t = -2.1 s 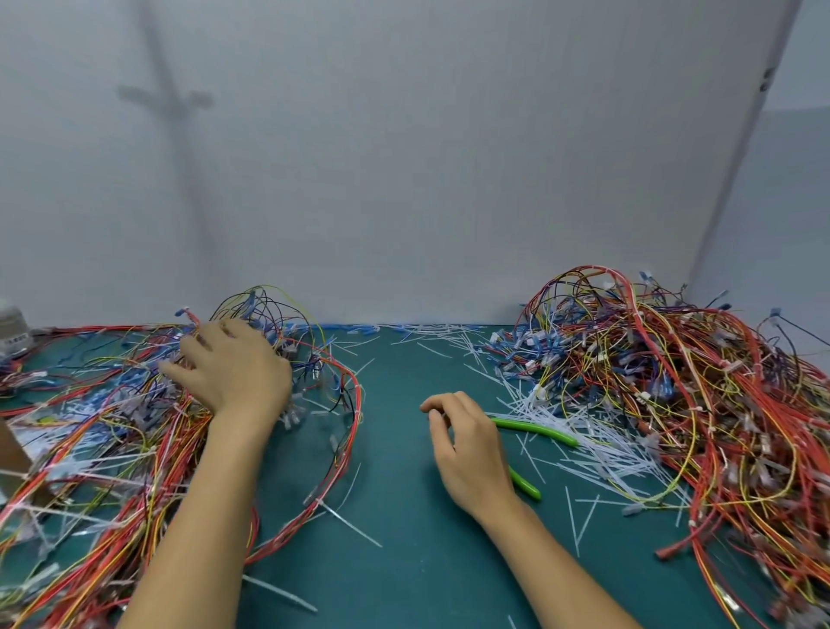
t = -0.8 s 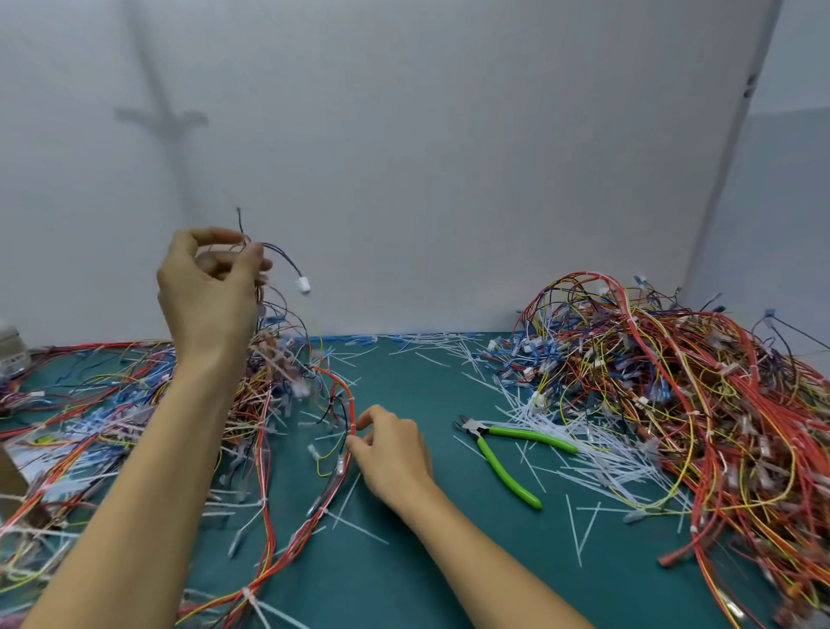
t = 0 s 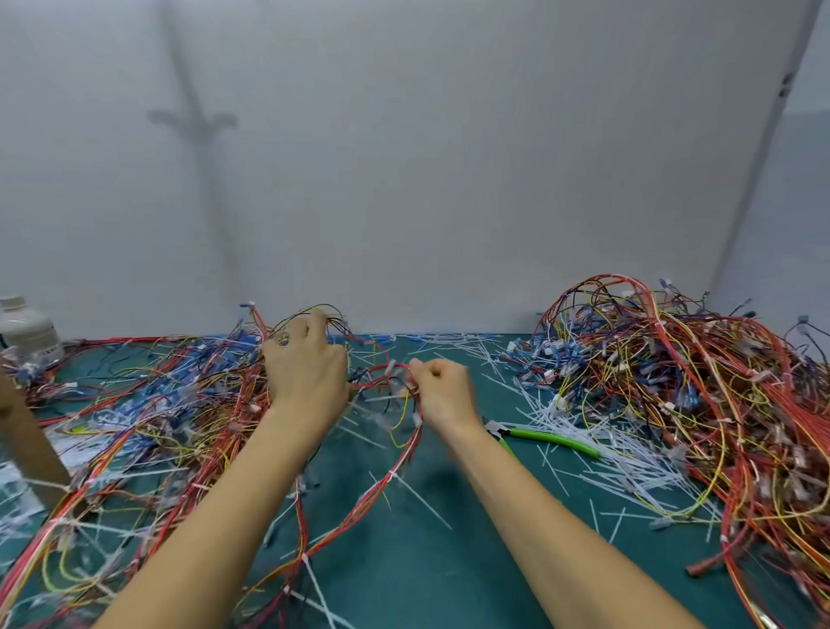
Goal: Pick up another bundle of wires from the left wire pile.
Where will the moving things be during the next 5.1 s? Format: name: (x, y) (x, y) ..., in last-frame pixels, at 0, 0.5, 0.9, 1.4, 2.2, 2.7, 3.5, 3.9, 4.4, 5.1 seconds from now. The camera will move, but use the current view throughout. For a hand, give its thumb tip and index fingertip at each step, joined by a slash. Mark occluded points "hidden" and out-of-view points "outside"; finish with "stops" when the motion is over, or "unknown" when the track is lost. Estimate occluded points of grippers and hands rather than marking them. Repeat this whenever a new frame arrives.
red multicolored wire harness: (412, 444) (418, 406) (423, 445) (472, 386) (472, 389) (472, 415) (483, 415) (488, 416) (478, 425) (489, 496)
left hand: (345, 374)/(329, 364) (345, 351)/(328, 356) (371, 377)/(369, 390) (291, 392)/(284, 378) (326, 339)/(323, 313) (320, 319)/(325, 342) (283, 351)/(339, 309) (288, 352)/(304, 329) (235, 338)/(242, 300) (306, 356)/(288, 343)
right hand: (413, 358)/(410, 389) (453, 325)/(438, 344) (417, 376)/(423, 401) (524, 307)/(511, 322) (559, 302)/(543, 307) (520, 329)/(508, 342) (549, 337)/(534, 346) (564, 341)/(550, 347) (568, 349)/(555, 352) (474, 349)/(480, 318)

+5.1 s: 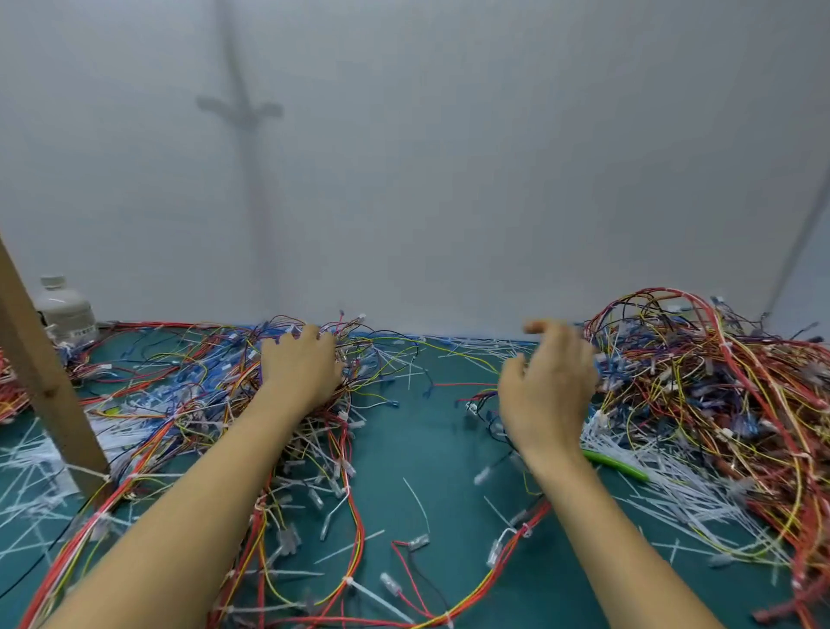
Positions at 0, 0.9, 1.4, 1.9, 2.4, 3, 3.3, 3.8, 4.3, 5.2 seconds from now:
red multicolored wire harness: (534, 516) (530, 516) (527, 526) (540, 519) (542, 518) (550, 521) (556, 514) (562, 504) (545, 511) (519, 471)
tangled wire pile with uncut zip ties: (259, 421) (271, 425) (254, 415) (281, 419) (259, 413) (259, 412) (251, 411) (218, 411) (229, 417) (229, 417)
left hand: (340, 354)/(322, 339) (274, 312)/(280, 305) (406, 360)/(402, 358) (273, 311)/(290, 299) (399, 359)/(401, 342) (420, 363)/(420, 314) (363, 400)/(395, 367) (314, 393)/(318, 363) (422, 328)/(441, 331) (421, 338)/(452, 361)
right hand: (523, 358)/(531, 326) (542, 327)/(521, 341) (560, 336)/(534, 355) (610, 347)/(580, 356) (577, 323)/(549, 317) (611, 342)/(589, 336) (615, 328)/(596, 322) (632, 328)/(618, 317) (496, 336)/(478, 333) (517, 405)/(516, 424)

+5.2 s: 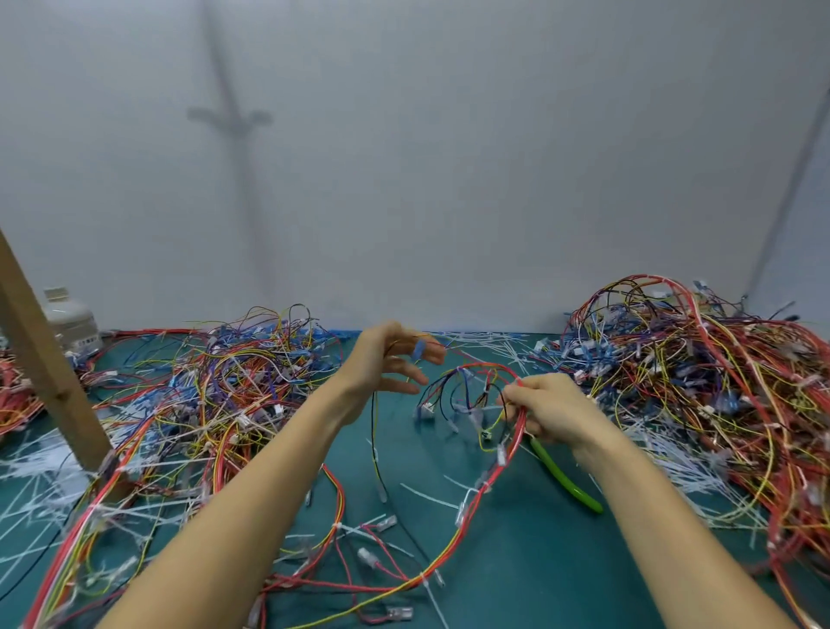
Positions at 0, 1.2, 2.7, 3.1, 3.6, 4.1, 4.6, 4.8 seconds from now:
red multicolored wire harness: (508, 451) (429, 349) (484, 393) (474, 393) (529, 367) (518, 346) (516, 379) (508, 395)
tangled wire pile with uncut zip ties: (233, 415) (233, 415) (258, 447) (265, 447) (260, 445) (248, 432) (255, 440) (236, 438)
left hand: (412, 331)/(442, 352) (468, 273)/(485, 264) (401, 391)/(332, 395) (410, 374)/(341, 388) (366, 488)/(382, 477) (408, 389)/(414, 378) (360, 405)/(370, 387) (326, 418)/(334, 395)
right hand: (507, 392)/(506, 409) (420, 357)/(406, 374) (498, 361)/(498, 375) (474, 375)/(477, 384) (567, 346)/(564, 360) (547, 331)/(542, 340) (521, 354)/(517, 361) (507, 374)/(497, 378)

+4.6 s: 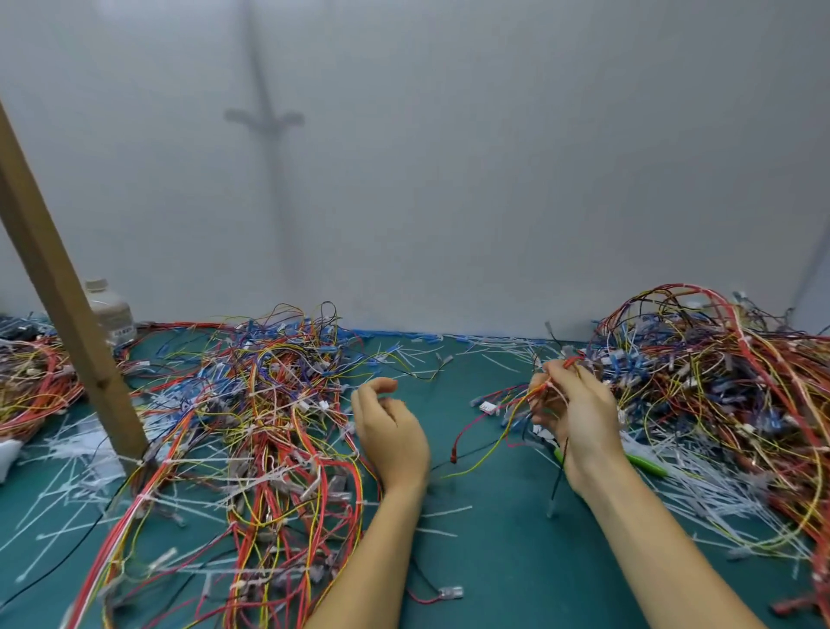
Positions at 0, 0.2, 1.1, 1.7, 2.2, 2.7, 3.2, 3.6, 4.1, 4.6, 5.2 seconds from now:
red multicolored wire harness: (542, 386) (534, 402) (459, 391) (467, 375) (493, 415) (518, 376) (518, 364) (516, 366) (495, 354) (506, 353) (505, 347)
tangled wire pile with uncut zip ties: (279, 434) (260, 431) (264, 403) stops
left hand: (382, 405)/(392, 387) (348, 416)/(357, 394) (471, 314)/(494, 344) (468, 368)/(478, 362) (471, 411)/(488, 412) (466, 393)/(456, 387) (416, 393)/(425, 381) (522, 354)/(517, 333) (446, 266)/(457, 281) (416, 262)/(443, 273) (475, 263)/(483, 316)
right hand: (548, 361)/(545, 368) (533, 380)/(523, 384) (503, 443)/(469, 445) (528, 317)/(513, 328) (488, 377)/(515, 378) (535, 339)/(542, 310) (528, 332)/(546, 298) (513, 328)/(528, 310) (532, 328)/(543, 325) (501, 319)/(483, 320) (490, 311)/(489, 307)

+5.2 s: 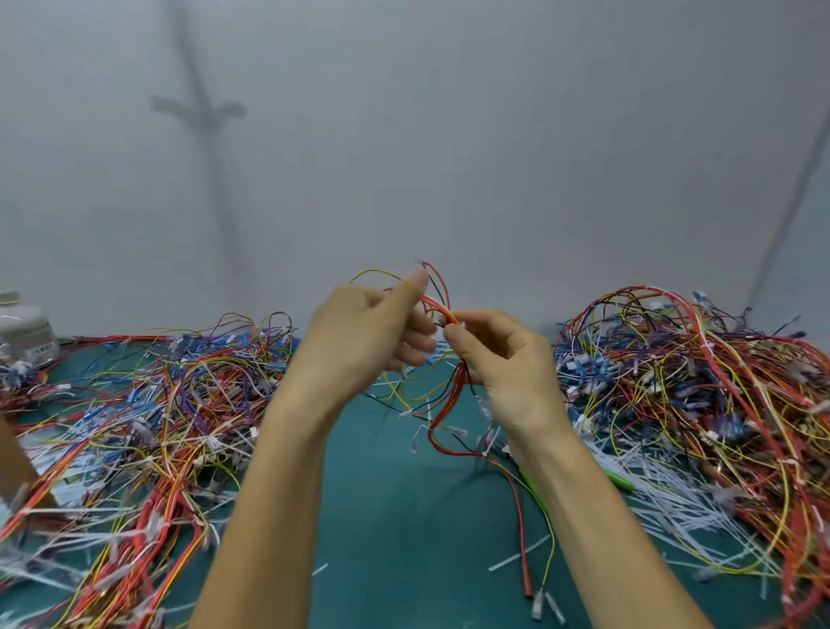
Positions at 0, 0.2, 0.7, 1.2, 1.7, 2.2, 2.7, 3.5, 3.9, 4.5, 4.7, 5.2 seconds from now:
red multicolored wire harness: (459, 366) (452, 369) (419, 350) (428, 349) (460, 352) (474, 352) (446, 351) (425, 333) (427, 307) (402, 278) (400, 277) (384, 333)
left hand: (424, 273)/(434, 331) (418, 274)/(422, 316) (406, 291)/(402, 246) (411, 288)/(409, 267) (429, 300)/(440, 278) (458, 355)/(466, 360) (425, 311)/(437, 292) (361, 282)/(377, 270) (413, 291)/(386, 280) (365, 276)/(362, 269) (356, 272)/(361, 274) (348, 282)/(357, 283)
right hand: (443, 325)/(441, 321) (428, 331)/(429, 322) (407, 358)/(409, 357) (422, 345)/(408, 357) (456, 321)/(444, 315) (480, 310)/(457, 299) (431, 386)/(420, 360) (443, 366)/(427, 328) (455, 340)/(456, 320) (471, 340)/(469, 286) (480, 333)/(474, 278) (492, 377)/(449, 351)

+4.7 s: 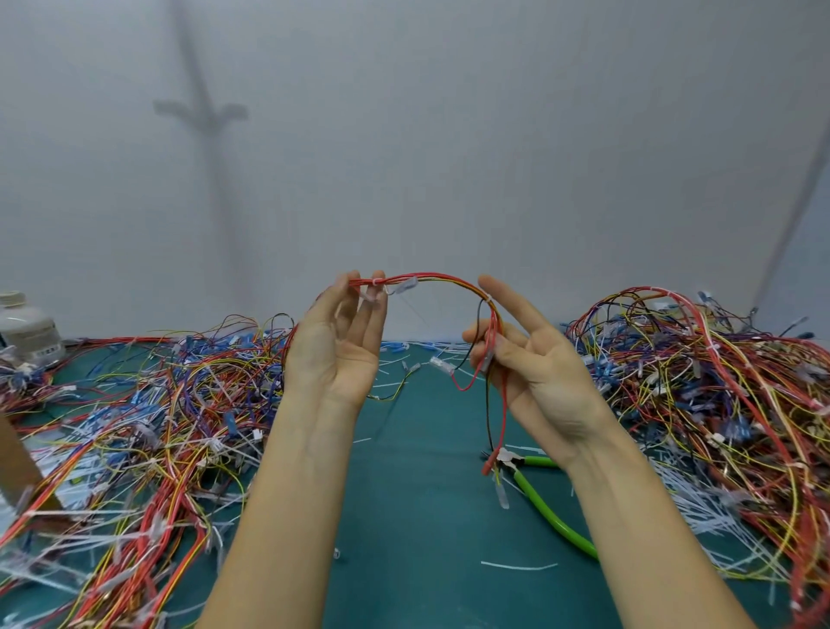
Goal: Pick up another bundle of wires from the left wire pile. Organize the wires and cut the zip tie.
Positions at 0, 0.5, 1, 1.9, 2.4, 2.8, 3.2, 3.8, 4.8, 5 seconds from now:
red multicolored wire harness: (402, 279) (386, 335) (431, 368) (491, 394) (472, 395) (474, 388) (479, 386) (444, 370) (418, 373) (420, 377)
green-handled wire cutters: (534, 484) (534, 484) (534, 484) (534, 484) (534, 484) (534, 484) (534, 484) (534, 484) (525, 385) (530, 316)
left hand: (358, 274)/(363, 276) (350, 284)/(359, 285) (443, 348)/(457, 334) (439, 335)/(446, 340) (454, 291)/(453, 323) (448, 307)/(461, 318) (457, 321)/(471, 313) (397, 279)/(415, 289) (400, 284)/(412, 291) (406, 291)/(419, 299)
right hand: (483, 335)/(477, 280) (495, 379)/(452, 354) (486, 317)/(465, 298) (468, 321)/(476, 318) (444, 330)/(448, 307) (493, 294)/(456, 315) (475, 305)/(460, 310) (557, 442)/(542, 434) (541, 365)/(541, 359) (551, 319)/(536, 313)

